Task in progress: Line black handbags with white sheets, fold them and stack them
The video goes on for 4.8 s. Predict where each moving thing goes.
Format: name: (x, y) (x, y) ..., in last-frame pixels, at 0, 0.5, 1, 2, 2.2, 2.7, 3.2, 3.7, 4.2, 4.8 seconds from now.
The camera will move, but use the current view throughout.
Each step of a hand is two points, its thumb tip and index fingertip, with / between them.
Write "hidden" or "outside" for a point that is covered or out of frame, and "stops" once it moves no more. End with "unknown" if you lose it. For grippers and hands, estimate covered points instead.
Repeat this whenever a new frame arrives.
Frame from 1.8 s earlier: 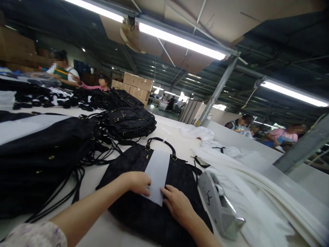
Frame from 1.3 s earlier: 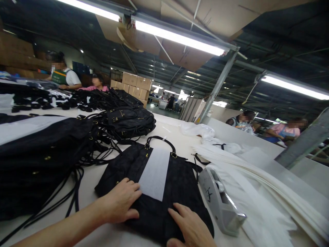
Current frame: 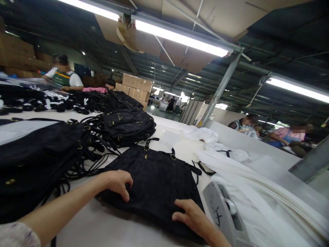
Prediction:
black handbag: (152, 189) (153, 183) (153, 178) (151, 179) (150, 181) (154, 180) (155, 178) (155, 178) (154, 179) (154, 177)

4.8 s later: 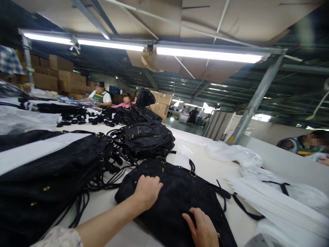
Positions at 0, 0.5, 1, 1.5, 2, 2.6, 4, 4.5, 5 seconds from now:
black handbag: (172, 200) (172, 200) (170, 205) (170, 208) (169, 206) (162, 195) (166, 193) (159, 191) (156, 178)
left hand: (159, 183)/(156, 186) (162, 191)/(158, 194) (160, 202)/(155, 202) (146, 213)/(154, 212) (135, 219)/(148, 220) (188, 221)/(197, 214) (186, 228)/(186, 227) (168, 220)/(172, 211) (123, 201)/(129, 191)
right hand: (185, 217)/(189, 214) (185, 219)/(190, 213) (193, 231)/(189, 235) outside/(179, 236) outside/(175, 241) outside/(173, 236) (190, 200)/(191, 189) (161, 187)/(159, 190) (139, 197)/(139, 182)

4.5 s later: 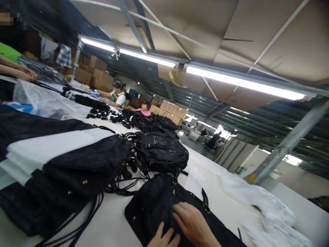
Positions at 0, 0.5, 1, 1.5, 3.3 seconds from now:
black handbag: (172, 214) (173, 199) (170, 203) (170, 205) (190, 246)
left hand: outside/(183, 244) (137, 213)/(144, 205) (137, 204)/(136, 202) (136, 207)/(139, 201) (170, 236)/(178, 234)
right hand: (177, 212)/(174, 214) (154, 215)/(154, 197) (148, 222)/(142, 203) (147, 219)/(148, 207) unknown

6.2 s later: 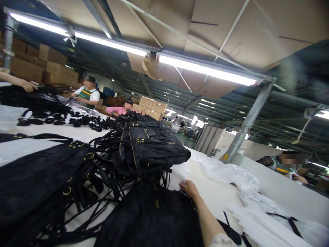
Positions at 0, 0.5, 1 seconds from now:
white sheet strip: (178, 180) (185, 168) (191, 182)
right hand: (179, 182)/(181, 185) (184, 178)/(185, 181) (194, 202)/(190, 198)

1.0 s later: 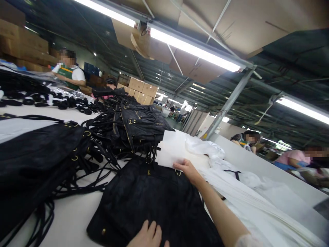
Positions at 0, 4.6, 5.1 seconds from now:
white sheet strip: (172, 150) (174, 220) (172, 219)
left hand: outside/(168, 241) outside/(152, 229) outside/(156, 245)

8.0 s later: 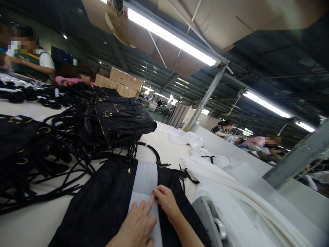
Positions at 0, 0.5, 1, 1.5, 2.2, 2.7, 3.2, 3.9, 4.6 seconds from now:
white sheet strip: (145, 198) (145, 198) (144, 198) (145, 200) (144, 208) (145, 209) (144, 202) (144, 192) (141, 194)
clear tape piece: hidden hidden hidden hidden hidden outside outside (135, 195) (136, 195)
left hand: (152, 242)/(153, 223) (154, 241)/(155, 217) (154, 242)/(155, 220) (141, 238)/(146, 214) (140, 230)/(143, 226) (142, 229)/(144, 225) (142, 239)/(146, 225) (148, 236)/(147, 223) (146, 237)/(146, 223)
right hand: (154, 190)/(154, 194) (154, 189)/(159, 187) (152, 196)/(159, 184) (175, 181)/(174, 186) (236, 238)/outside outside (157, 221)/(158, 232) (134, 187)/(137, 192) (142, 177)/(145, 179)

